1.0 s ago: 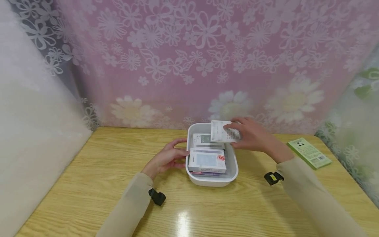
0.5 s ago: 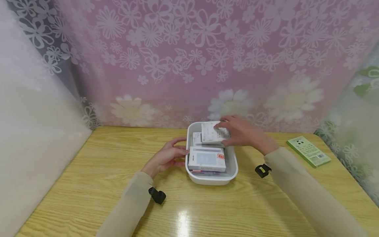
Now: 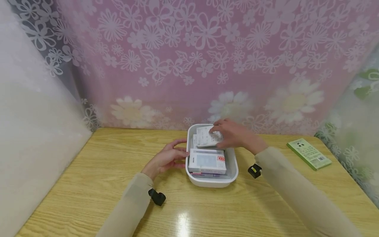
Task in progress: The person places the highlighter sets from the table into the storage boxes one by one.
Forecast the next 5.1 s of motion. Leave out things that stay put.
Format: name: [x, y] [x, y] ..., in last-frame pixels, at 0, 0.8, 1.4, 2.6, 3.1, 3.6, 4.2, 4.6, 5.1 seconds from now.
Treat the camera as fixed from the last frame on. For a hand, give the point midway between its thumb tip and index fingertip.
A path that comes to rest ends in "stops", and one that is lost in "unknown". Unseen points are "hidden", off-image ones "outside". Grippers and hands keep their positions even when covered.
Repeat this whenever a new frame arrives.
right hand: [217, 139] [211, 142] [211, 143] [215, 137] [224, 137] [233, 137] [243, 137] [250, 139] [260, 141]

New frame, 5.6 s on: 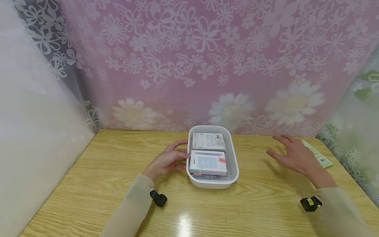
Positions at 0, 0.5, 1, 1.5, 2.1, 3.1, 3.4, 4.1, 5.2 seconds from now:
green panda highlighter box: [314, 154] [314, 154] [314, 154] [309, 156] [306, 159] [296, 150] [288, 146] [272, 140] [242, 131]
right hand: [273, 144] [284, 145] [296, 149] [302, 153] [301, 157] [293, 151] [286, 149] [272, 144] [246, 136]

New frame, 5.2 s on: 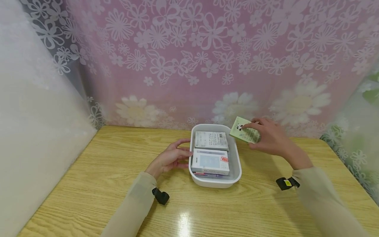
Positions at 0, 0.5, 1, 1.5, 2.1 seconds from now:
green panda highlighter box: [247, 131] [234, 132] [221, 133] [211, 137] [210, 139]
right hand: [249, 136] [236, 137] [224, 138] [214, 141] [212, 142]

